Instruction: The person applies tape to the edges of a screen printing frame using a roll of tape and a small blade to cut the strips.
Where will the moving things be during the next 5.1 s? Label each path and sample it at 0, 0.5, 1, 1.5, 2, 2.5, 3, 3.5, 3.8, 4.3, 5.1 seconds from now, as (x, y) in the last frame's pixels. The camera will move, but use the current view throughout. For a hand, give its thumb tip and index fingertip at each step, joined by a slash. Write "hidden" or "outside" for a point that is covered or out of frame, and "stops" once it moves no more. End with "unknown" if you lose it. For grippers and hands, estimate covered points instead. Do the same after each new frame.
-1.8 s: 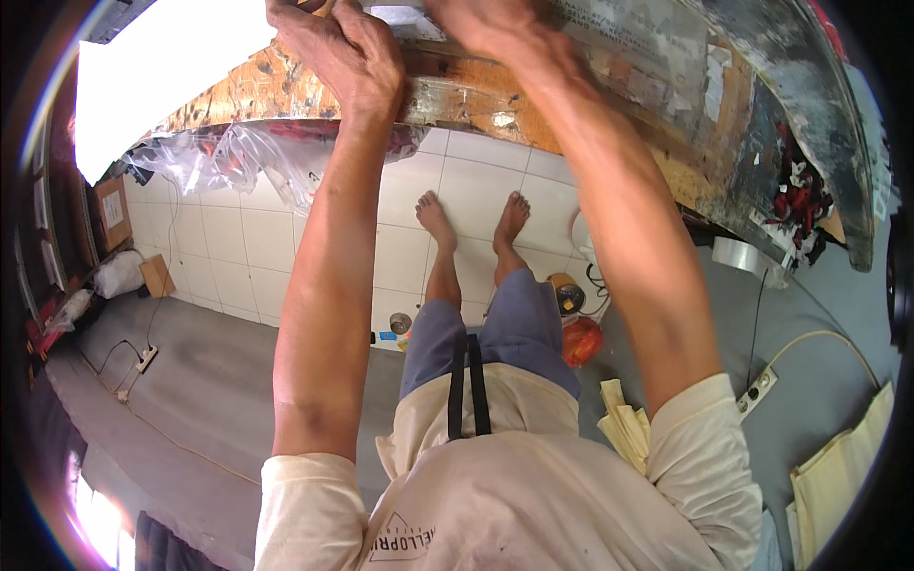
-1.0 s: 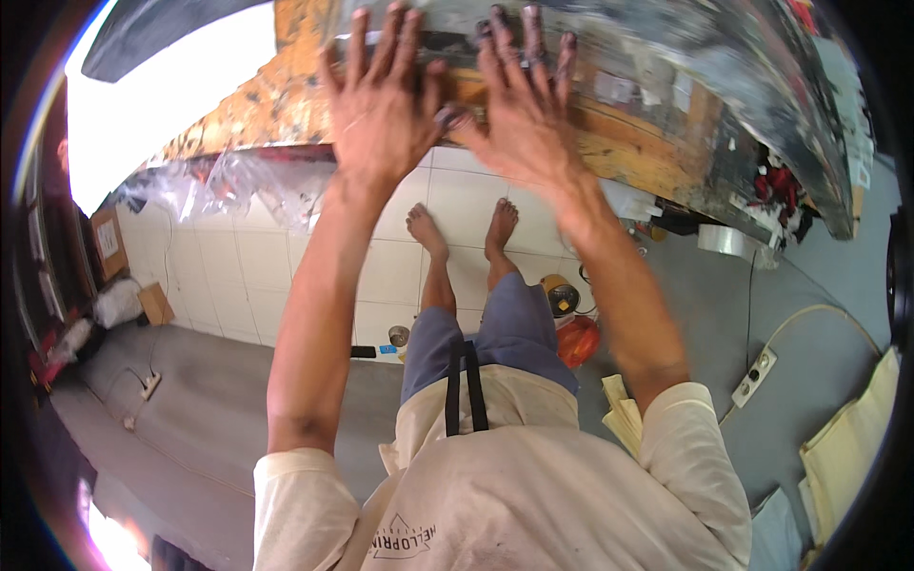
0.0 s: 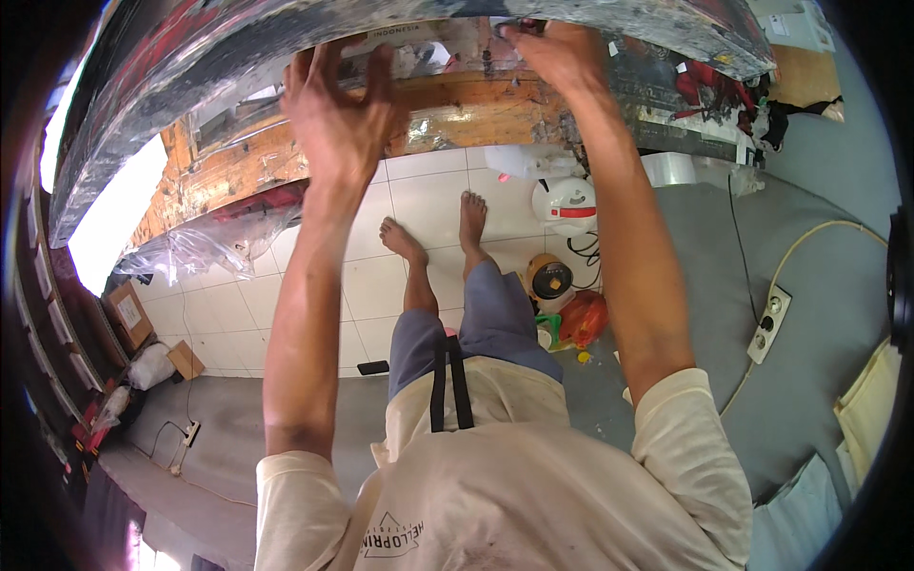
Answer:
roll of clear tape: (668, 168) (668, 168) (670, 169) (744, 266) (714, 342) (563, 484) (389, 511) (344, 472) (333, 421) (378, 352) (455, 311)
strip of clear tape: hidden hidden hidden hidden hidden hidden hidden hidden hidden (338, 285) (416, 221)
left hand: (389, 51)/(356, 48) (414, 69)/(374, 44) (544, 269)/(552, 233) (656, 285)/(656, 200) (632, 385)/(645, 242) (481, 447)/(530, 390) (360, 433)/(372, 412) (310, 392)/(318, 376) (286, 337)/(304, 321) (294, 225)/(303, 220) (414, 188)/(380, 124)
right hand: (501, 46)/(514, 36) (559, 121)/(569, 96) (622, 156)/(629, 159) (674, 278)/(696, 269) (656, 358)/(683, 328) (582, 412)/(579, 364) (452, 456)/(428, 403) (398, 423)/(389, 323) (372, 399)/(358, 359) (383, 343)/(393, 319) (448, 316)/(469, 278)

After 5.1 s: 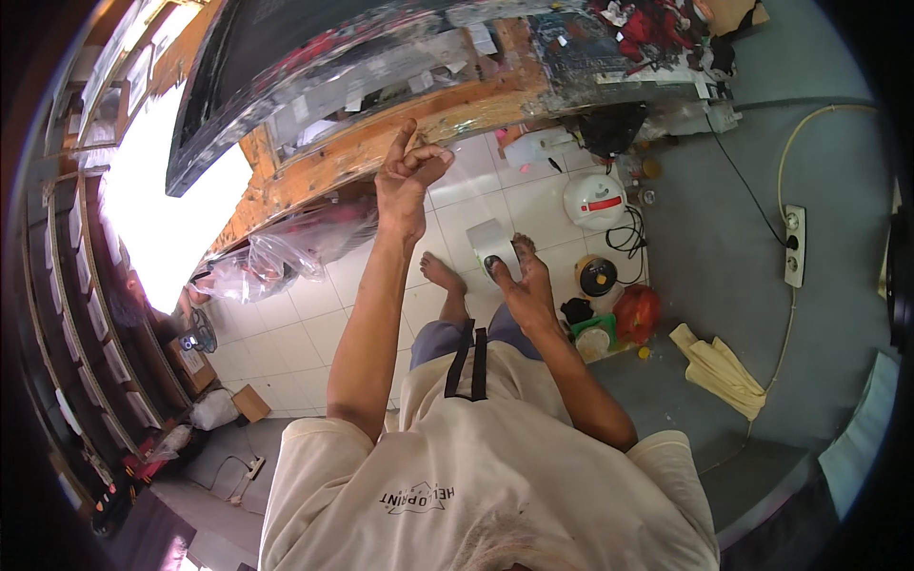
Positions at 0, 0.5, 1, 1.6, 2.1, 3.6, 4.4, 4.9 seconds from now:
roll of clear tape: (493, 247) (494, 244) (486, 217) (470, 211) (477, 213) (481, 260) (629, 219) (686, 117)
strip of clear tape: (454, 186) (469, 166) (468, 155) (455, 153) (447, 137) stops
left hand: (449, 161)/(419, 128) (443, 133)/(423, 113) (450, 118)/(387, 89) (464, 201)/(445, 190) (465, 201)/(464, 196) (480, 261)/(476, 252) (601, 178)/(595, 172) (583, 150)/(555, 163)
right hand: (491, 265)/(506, 239) (503, 233)/(507, 226) (492, 218)/(490, 216) (535, 203)/(529, 199) (535, 185)/(530, 186) (537, 164)/(534, 158) (599, 240)/(614, 234) (671, 138)/(684, 124)

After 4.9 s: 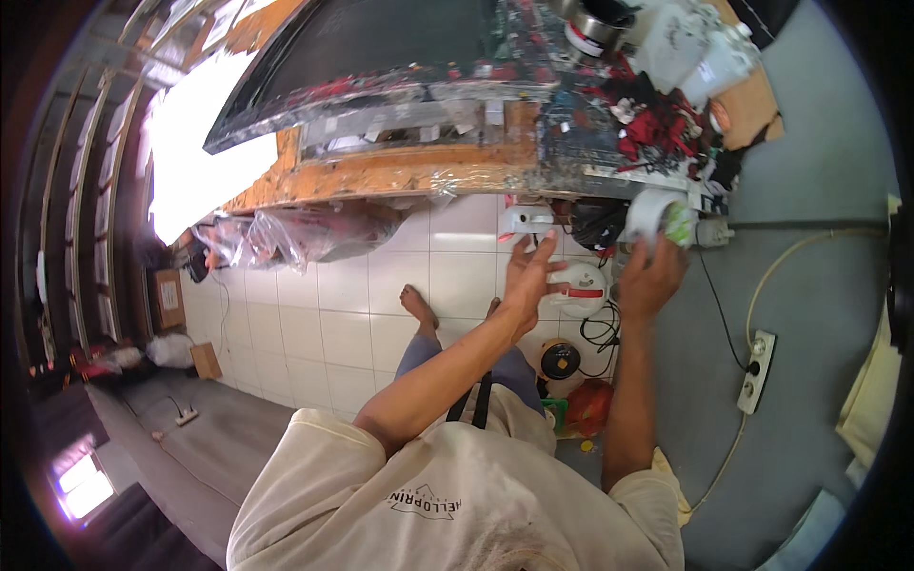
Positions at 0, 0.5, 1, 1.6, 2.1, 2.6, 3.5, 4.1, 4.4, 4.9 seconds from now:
roll of clear tape: (660, 221) (658, 187) stops
strip of clear tape: (443, 186) (462, 196) (474, 211) (418, 251) (324, 230) (314, 182) hidden hidden hidden hidden
left hand: (549, 232)/(530, 238) (453, 207)/(455, 208) (463, 203)/(464, 205) (407, 271)/(410, 264) (311, 230)/(312, 216) (292, 189)/(295, 180) (294, 181)/(293, 171) (292, 177)/(291, 167) (294, 174)/(294, 169) (281, 174)/(286, 172)
right hand: (641, 240)/(658, 229) (622, 245)/(646, 229) (533, 223)/(518, 226) (462, 227)/(448, 224) (352, 226)/(354, 219) (338, 183)/(342, 176) (367, 164)/(393, 160) (371, 168)/(390, 167) (369, 164)/(389, 164) (363, 184)/(369, 185)

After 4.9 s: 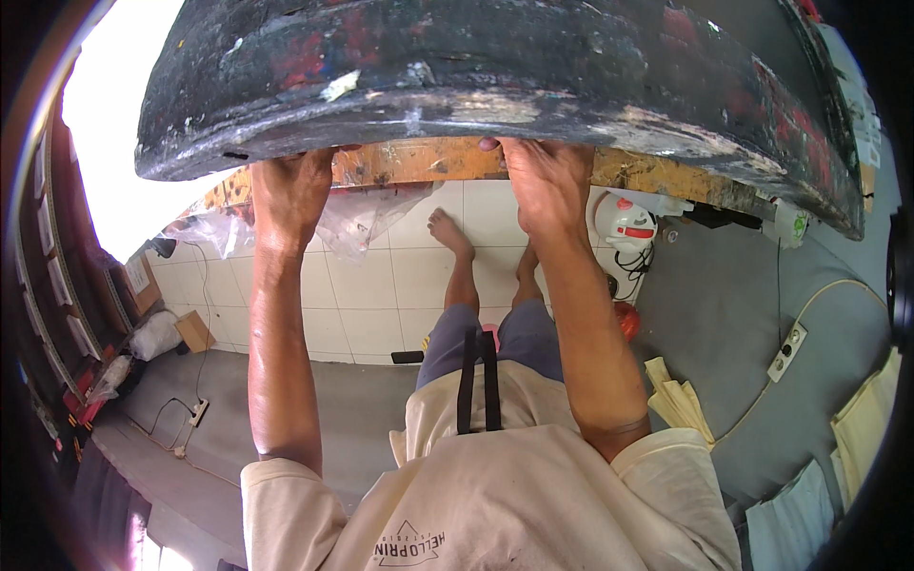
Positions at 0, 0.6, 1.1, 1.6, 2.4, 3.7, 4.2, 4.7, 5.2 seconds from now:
strip of clear tape: hidden (439, 151) (428, 222) (489, 203) (466, 187) hidden hidden hidden hidden
left hand: (331, 126)/(333, 118) (369, 148)/(366, 155) (422, 242)/(416, 217) (408, 251)/(441, 187) (410, 210)/(402, 201) (325, 110)/(324, 100) (338, 117)/(333, 99) stops
right hand: (495, 142)/(500, 141) (507, 128)/(512, 121) (436, 228)/(415, 198) (534, 204)/(515, 177) (518, 173)/(529, 156) (469, 93)/(509, 86) (458, 103)/(492, 96) (461, 110)/(493, 102) (456, 110)/(488, 104)

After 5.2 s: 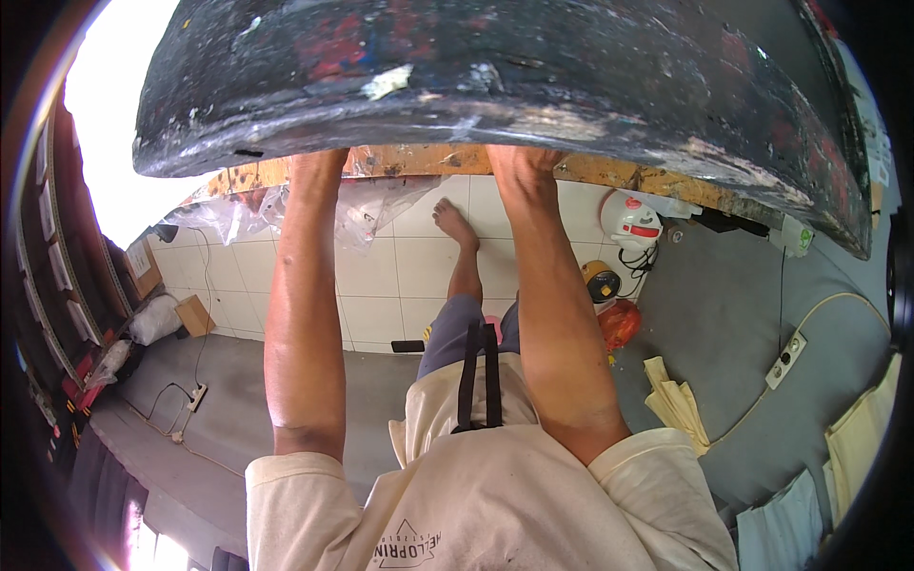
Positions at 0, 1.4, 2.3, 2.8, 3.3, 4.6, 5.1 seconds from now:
translucent printed film sheet: hidden hidden (545, 38) (545, 38) hidden (549, 17) (559, 20)
left hand: (352, 101)/(346, 83) (386, 86)/(370, 57) (521, 110)/(489, 44) (535, 83)/(519, 35) (563, 107)/(526, 48) (480, 18)/outside (468, 11)/outside
right hand: (469, 101)/(502, 97) (510, 73)/(536, 57) (546, 255)/(544, 224) (592, 294)/(596, 277) (619, 302)/(621, 285) (675, 66)/(689, 75) (692, 75)/(699, 88)

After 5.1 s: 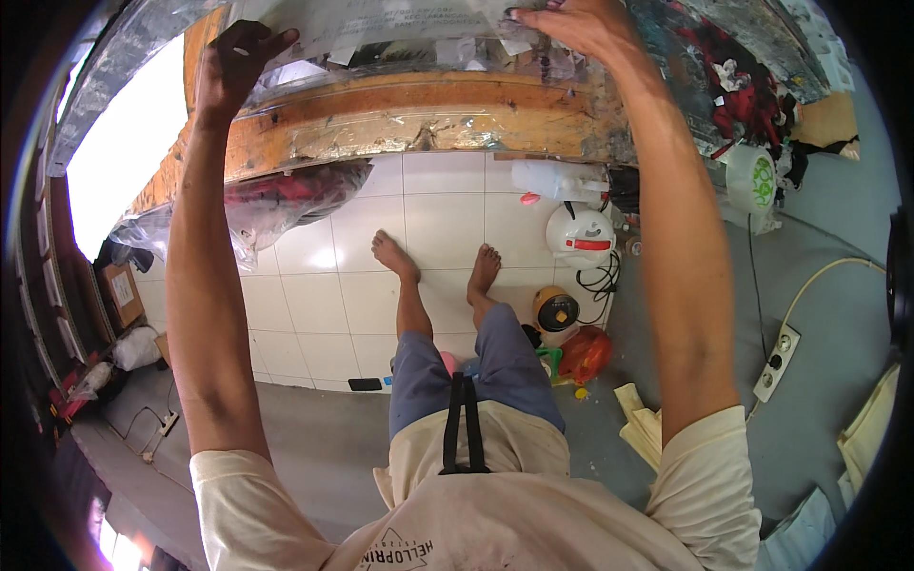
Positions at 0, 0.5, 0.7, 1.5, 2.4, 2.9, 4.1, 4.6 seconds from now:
translucent printed film sheet: (400, 21) (399, 24) (409, 18) hidden hidden hidden (409, 8) (419, 33)
left hand: (285, 39)/(267, 33) (293, 58)/(285, 29) (303, 64)/(285, 37) (429, 84)/(435, 58) (293, 275)/(283, 254) (246, 208)/(242, 193) (320, 54)/(307, 28) (302, 58)/(319, 44)
right hand: (526, 18)/(556, 37) (554, 19)/(575, 10) (560, 16)/(583, 13) (597, 75)/(607, 55) (619, 186)/(725, 152) unknown

